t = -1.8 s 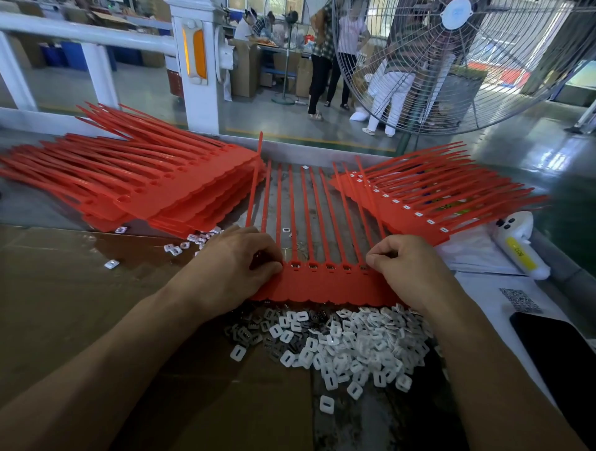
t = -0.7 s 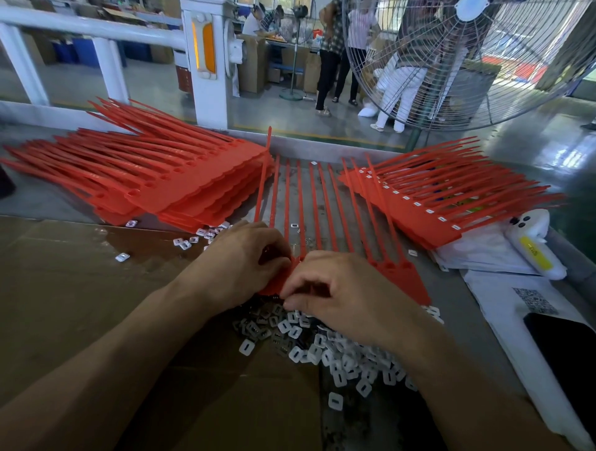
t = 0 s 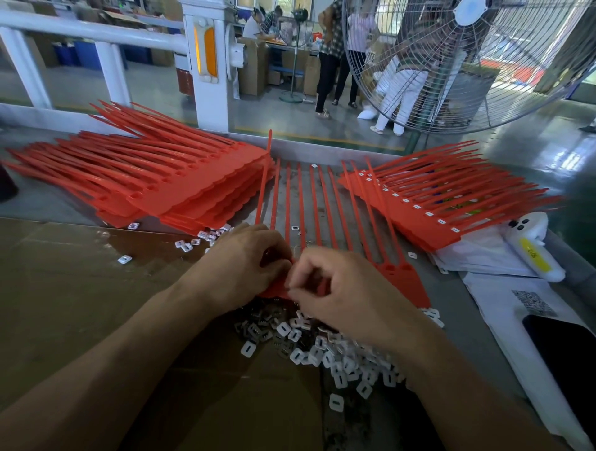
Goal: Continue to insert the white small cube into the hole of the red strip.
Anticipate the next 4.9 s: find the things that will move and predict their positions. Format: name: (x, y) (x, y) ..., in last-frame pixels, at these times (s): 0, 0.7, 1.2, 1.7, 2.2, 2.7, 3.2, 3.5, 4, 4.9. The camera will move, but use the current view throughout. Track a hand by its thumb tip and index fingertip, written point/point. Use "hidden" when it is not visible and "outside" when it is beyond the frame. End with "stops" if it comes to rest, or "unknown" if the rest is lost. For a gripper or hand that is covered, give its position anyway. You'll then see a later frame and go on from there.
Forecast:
small metal clip: (288, 289) (353, 274) (388, 266) (387, 264) hidden hidden hidden hidden hidden hidden
small metal clip: hidden hidden hidden hidden hidden hidden hidden hidden (270, 301) (298, 302)
right hand: (290, 294)/(294, 292) (394, 243)/(388, 247) (388, 259)/(388, 268) (386, 259)/(388, 261) (372, 243)/(371, 250) (283, 309)/(281, 305) (254, 328)/(248, 317) (255, 326)/(244, 317) (275, 300)/(275, 297) (299, 302)/(301, 297)

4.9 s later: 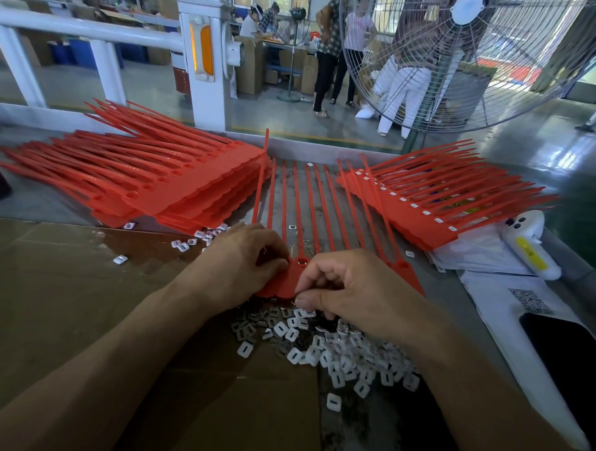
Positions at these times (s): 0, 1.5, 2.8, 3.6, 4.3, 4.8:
small white square insert: hidden hidden hidden hidden (315, 263) (282, 246)
small metal clip: (295, 301) (407, 253) hidden hidden hidden hidden
left hand: (286, 259)/(289, 253) (287, 260)/(289, 253) (288, 258)/(290, 253) (288, 261)/(290, 255) (314, 274)/(319, 257) (289, 254)/(283, 248)
right hand: (297, 302)/(299, 297) (402, 260)/(405, 262) (373, 267)/(380, 267) (330, 327)/(331, 322) (317, 264)/(320, 272) (333, 249)/(328, 252)

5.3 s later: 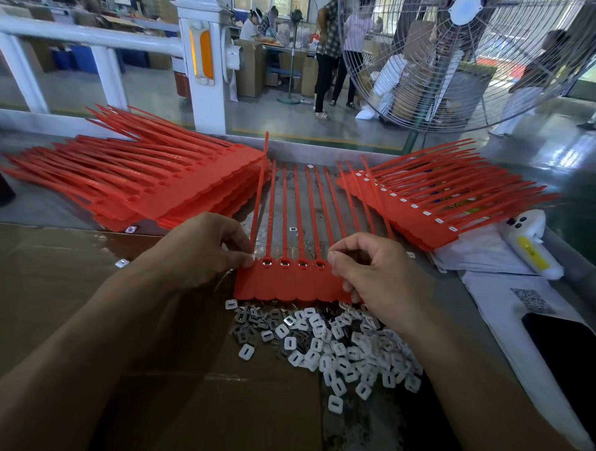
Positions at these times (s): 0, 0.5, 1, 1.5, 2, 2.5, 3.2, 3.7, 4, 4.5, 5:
small white square insert: hidden hidden hidden (315, 251) (316, 250) (321, 245) (311, 253) (313, 250) (313, 250) (272, 249) (269, 262)
left hand: (252, 260)/(252, 255) (253, 246)/(250, 248) (254, 253)/(250, 251) (291, 244)/(296, 243) (310, 255)/(312, 253) (301, 249)/(300, 238) (307, 245)/(309, 239) (307, 255)/(318, 241) (310, 253)/(314, 239) (278, 249)/(278, 242) (269, 258)/(272, 251)
right hand: (331, 252)/(328, 257) (329, 251)/(326, 257) (326, 252)/(322, 255) (323, 251)/(310, 246) (322, 251)/(307, 247) (326, 247)/(314, 243) (315, 253)/(306, 252) (317, 254)/(307, 255) (317, 255)/(308, 259) (327, 248)/(314, 247) (326, 250)/(312, 247)

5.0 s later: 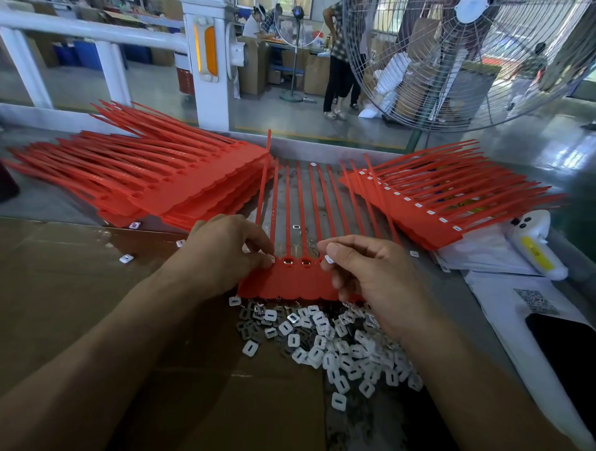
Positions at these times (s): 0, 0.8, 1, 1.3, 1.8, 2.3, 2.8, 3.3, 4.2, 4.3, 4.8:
small white square insert: (329, 259) (326, 263) (323, 264) (324, 261) (321, 253) (320, 252) (318, 244) (297, 245) (288, 262) hidden hidden
small white square insert: hidden hidden hidden hidden (328, 264) (329, 270) (342, 267) (337, 256) (340, 241) (338, 242) (332, 244)
left hand: (273, 255)/(275, 249) (242, 252)/(279, 255) (247, 254)/(282, 257) (252, 242)/(279, 251) (316, 259)/(320, 241) (320, 258)/(325, 245) (317, 252)/(321, 234) (302, 248)/(296, 242) (291, 262)/(296, 254) stops
right hand: (330, 248)/(316, 246) (326, 250)/(314, 250) (323, 251)/(311, 251) (327, 256)/(315, 249) (323, 253)/(320, 238) (322, 253)/(317, 252) (324, 246)/(317, 253) (336, 257)/(324, 246) (341, 242)/(335, 233) (339, 244)/(334, 235) (331, 251)/(326, 235)

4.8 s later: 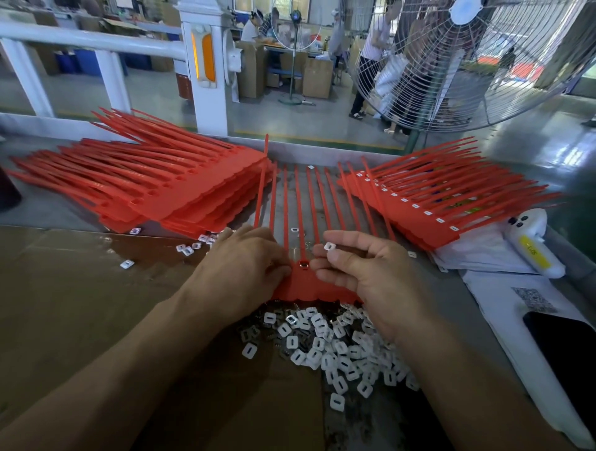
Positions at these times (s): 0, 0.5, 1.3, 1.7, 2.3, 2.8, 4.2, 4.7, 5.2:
small white square insert: (330, 246) (319, 249) (304, 259) (307, 263) hidden hidden (303, 264) stops
small white square insert: hidden hidden hidden hidden hidden (268, 317) (319, 265) stops
left hand: (292, 262)/(297, 258) (311, 257)/(322, 236) (305, 253)/(304, 249) (306, 258)/(309, 250) (305, 265)/(318, 254) (280, 249)/(301, 244) (295, 262)/(306, 254) stops
right hand: (329, 253)/(324, 237) (323, 248)/(317, 254) (332, 241)/(323, 246) (333, 242)/(324, 245) (330, 242)/(319, 246) (263, 317)/(266, 306) (316, 254)/(314, 254) (326, 264)/(309, 254) (330, 260)/(319, 252)

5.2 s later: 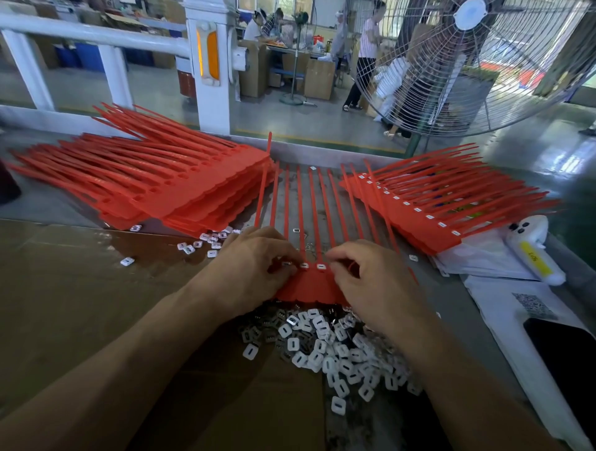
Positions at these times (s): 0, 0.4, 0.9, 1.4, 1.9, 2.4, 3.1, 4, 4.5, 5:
small white square insert: hidden hidden (281, 317) (343, 260) (341, 260) (336, 267) (337, 267) hidden hidden (337, 268)
small white square insert: hidden hidden hidden hidden hidden hidden hidden hidden (305, 316) (356, 265)
right hand: (332, 262)/(321, 254) (290, 319)/(284, 313) (282, 316)/(284, 313) (343, 257)/(337, 252) (341, 256)/(337, 248) (335, 261)/(331, 258) (350, 267)/(332, 263) (306, 297)/(303, 296) (308, 318)/(311, 313) (356, 258)/(354, 258)

